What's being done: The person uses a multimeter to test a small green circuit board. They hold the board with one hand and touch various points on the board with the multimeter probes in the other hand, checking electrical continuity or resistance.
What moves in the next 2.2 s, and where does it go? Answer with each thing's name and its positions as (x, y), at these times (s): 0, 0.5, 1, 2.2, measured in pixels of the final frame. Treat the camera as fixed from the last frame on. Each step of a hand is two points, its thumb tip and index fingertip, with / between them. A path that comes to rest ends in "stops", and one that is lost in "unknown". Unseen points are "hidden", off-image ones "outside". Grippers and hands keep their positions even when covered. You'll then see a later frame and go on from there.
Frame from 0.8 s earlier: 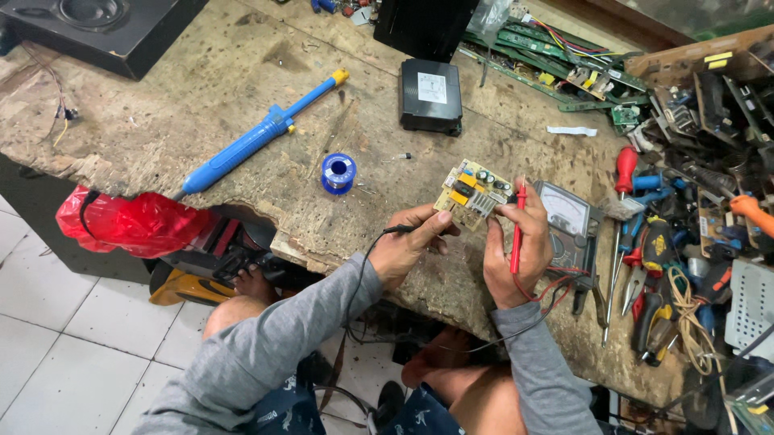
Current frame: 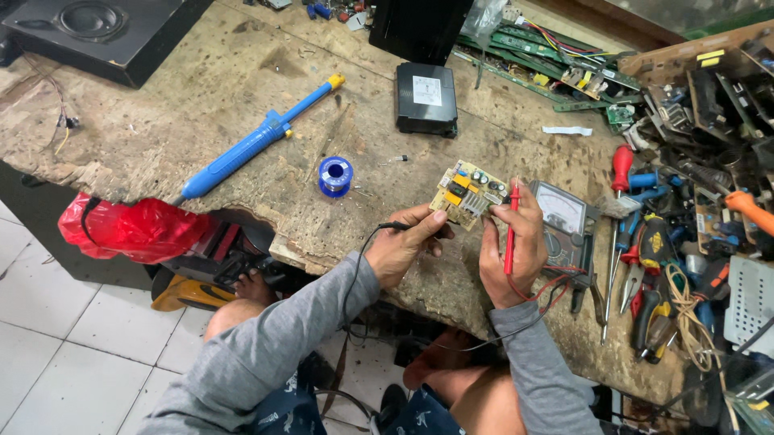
small circuit board: (468, 195) (468, 194) (467, 195) (453, 206)
red multimeter probe: (512, 232) (509, 232) (509, 232) (498, 217)
left hand: (445, 213)/(457, 214) (444, 212)/(456, 211) (443, 212)/(457, 212) (428, 195)/(429, 182)
right hand: (488, 214)/(497, 209) (486, 214)/(495, 209) (485, 214)/(494, 210) (479, 207)/(479, 194)

